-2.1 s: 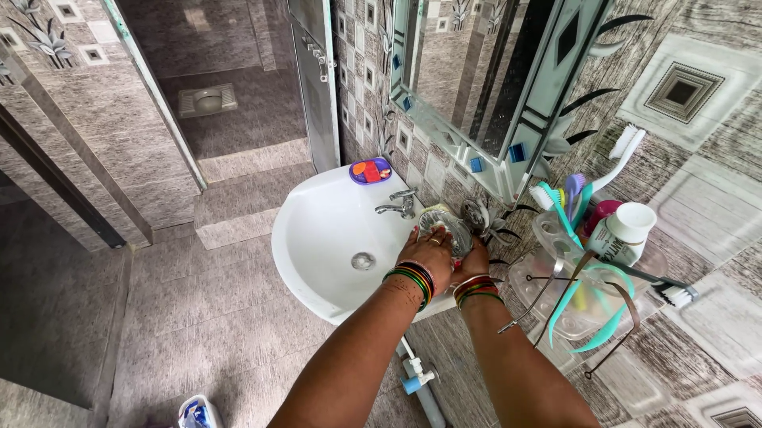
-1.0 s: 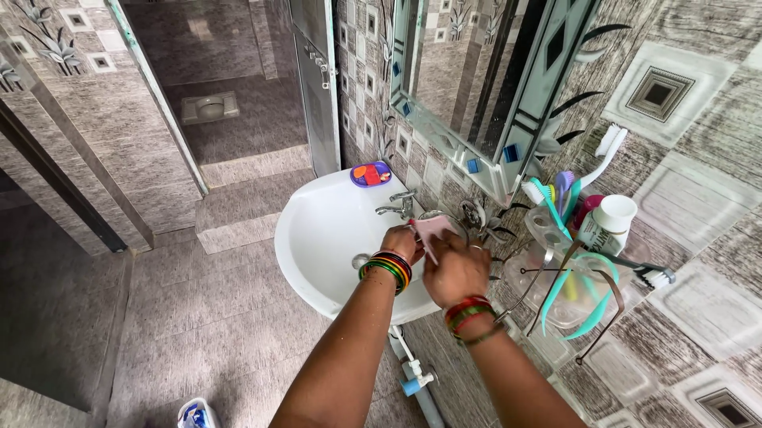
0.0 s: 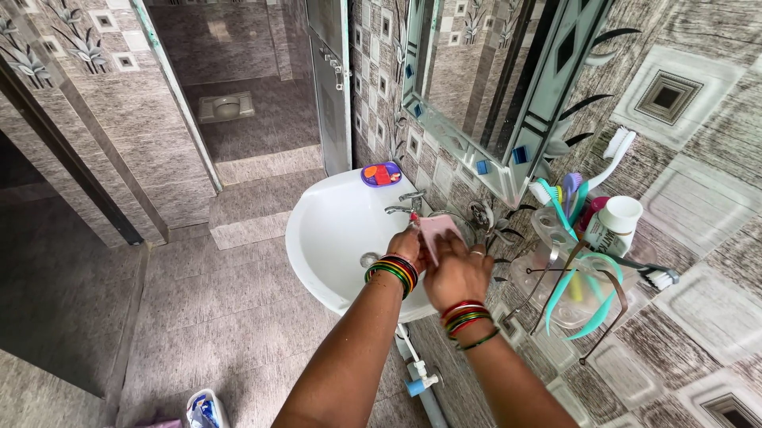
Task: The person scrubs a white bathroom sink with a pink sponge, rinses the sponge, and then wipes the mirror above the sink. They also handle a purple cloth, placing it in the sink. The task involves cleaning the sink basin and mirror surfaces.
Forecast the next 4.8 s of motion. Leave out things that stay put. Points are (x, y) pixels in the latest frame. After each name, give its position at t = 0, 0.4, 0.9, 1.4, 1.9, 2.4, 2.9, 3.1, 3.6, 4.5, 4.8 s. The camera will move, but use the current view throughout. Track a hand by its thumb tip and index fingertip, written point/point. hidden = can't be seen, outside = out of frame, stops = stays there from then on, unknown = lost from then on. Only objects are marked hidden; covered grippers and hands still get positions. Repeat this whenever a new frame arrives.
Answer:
pink scrub brush with yellow bristles: (438, 231) (383, 223) (397, 244) (364, 249) stops
left hand: (413, 221)/(429, 232) (384, 225)/(390, 238) (384, 262)/(378, 267) (414, 206)/(397, 188) (437, 216)/(424, 209) (375, 221)/(381, 225) (376, 214)/(387, 215) (380, 210)/(391, 213) (374, 219)/(384, 221) stops
right hand: (438, 265)/(442, 236) (389, 266)/(392, 232) (401, 276)/(404, 250) (396, 259)/(417, 229) (409, 272)/(417, 243) (383, 239)/(377, 239) (397, 231)/(392, 223) (402, 230)/(397, 223) (397, 227)/(388, 225) (392, 233)/(384, 225) (390, 232)/(383, 221)

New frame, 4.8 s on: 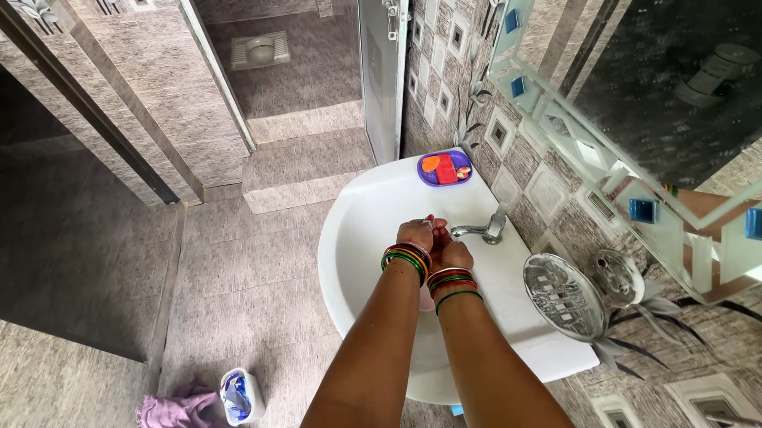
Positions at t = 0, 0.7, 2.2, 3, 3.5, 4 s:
chrome tap lever: (498, 219) (498, 219) (495, 213) (510, 209) stops
left hand: (431, 224)/(444, 224) (428, 232)/(441, 234) (479, 228)/(488, 209) (268, 333)/(260, 304) outside outside
right hand: (447, 241)/(440, 226) (444, 246)/(437, 231) (468, 247)/(472, 247) (276, 336)/(271, 307) (204, 406)/(197, 385) outside/(198, 425)

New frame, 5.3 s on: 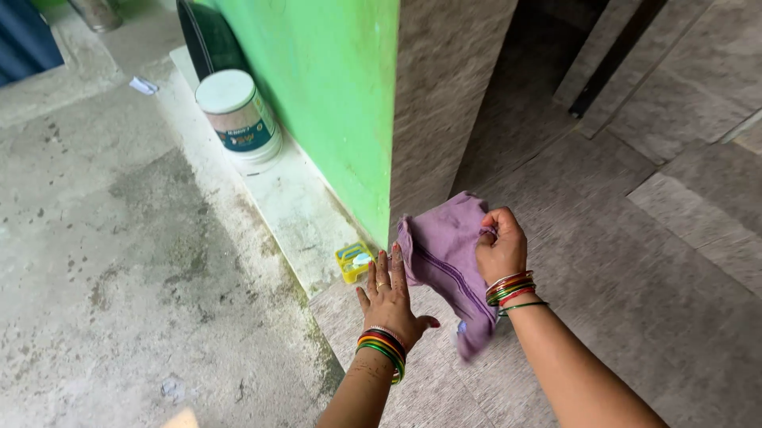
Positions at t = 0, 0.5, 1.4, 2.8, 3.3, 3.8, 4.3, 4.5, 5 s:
purple cloth: (450, 256) (706, 304) outside outside outside outside outside outside outside
left hand: (434, 326)/(393, 243) (743, 363)/(746, 311) outside outside outside outside outside outside outside
right hand: (485, 234)/(484, 225) outside outside unknown

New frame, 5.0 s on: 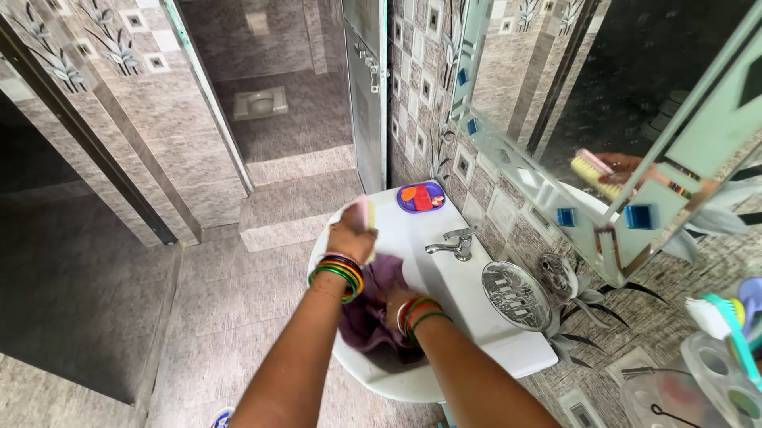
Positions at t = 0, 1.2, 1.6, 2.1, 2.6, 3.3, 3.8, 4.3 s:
pink scrub brush with yellow bristles: (362, 224) (415, 255) (375, 197) (533, 17) outside (562, 139) (596, 134) (603, 10)
purple cloth: (375, 309) (371, 266) stops
left hand: (374, 232)/(352, 204) (409, 245)/(414, 247) (375, 200)/(373, 199) (536, 21)/outside outside (529, 121)/(490, 133) (565, 118)/(526, 133) (572, 15)/outside
right hand: (395, 287)/(390, 267) (448, 250)/(457, 231) (424, 213)/(433, 189) outside outside outside outside outside

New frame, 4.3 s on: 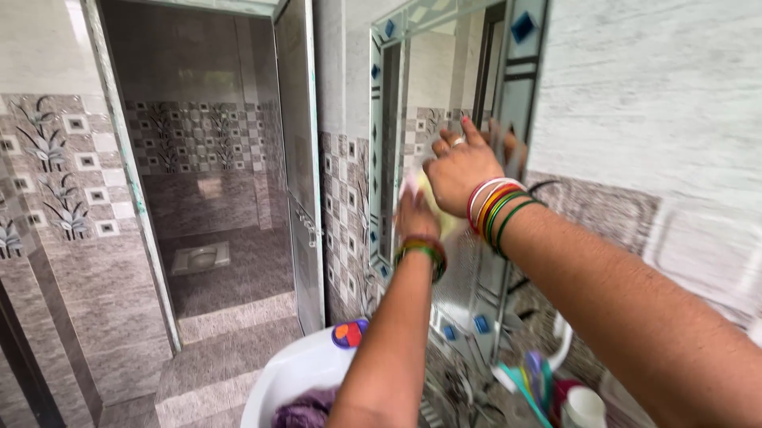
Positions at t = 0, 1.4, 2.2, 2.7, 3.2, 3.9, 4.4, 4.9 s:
pink scrub brush with yellow bristles: (424, 202) (379, 200) (392, 178) (409, 240) (437, 298) (467, 265) (466, 248) (458, 211)
left hand: (421, 200)/(407, 183) (369, 193)/(370, 197) (395, 192)/(383, 181) (408, 234)/(409, 233) (440, 292)/(413, 291) (475, 248)/(447, 246) (475, 237)/(455, 228) (470, 211)/(445, 194)
right hand: (437, 181)/(437, 167) (405, 161)/(408, 138) (407, 188)/(416, 171) (433, 210)/(438, 193) (462, 229)/(463, 215) (488, 236)/(479, 208) (495, 218)/(483, 197) (494, 166)/(487, 154)

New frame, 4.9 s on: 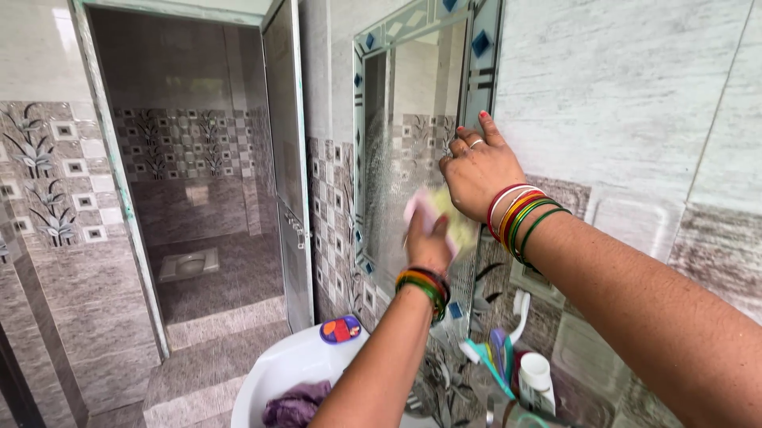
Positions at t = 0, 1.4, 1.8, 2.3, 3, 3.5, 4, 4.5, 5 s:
pink scrub brush with yellow bristles: (433, 218) (424, 71) (436, 27) (437, 33) (432, 54) (395, 49) (358, 73) (363, 109) (362, 157)
left hand: (444, 217)/(422, 202) (423, 58)/(411, 35) (445, 27)/outside (445, 41)/(435, 3) (442, 83)/(440, 49) (392, 59)/(385, 28) (358, 71)/(348, 51) (359, 102)/(354, 91) (358, 146)/(350, 140)
right hand: (459, 174)/(453, 164) (465, 38)/(465, 8) (475, 22)/outside (476, 21)/outside (454, 52)/(445, 21) (410, 124)/(404, 99) (398, 131)/(392, 106) (402, 143)/(387, 118) (413, 115)/(410, 80)

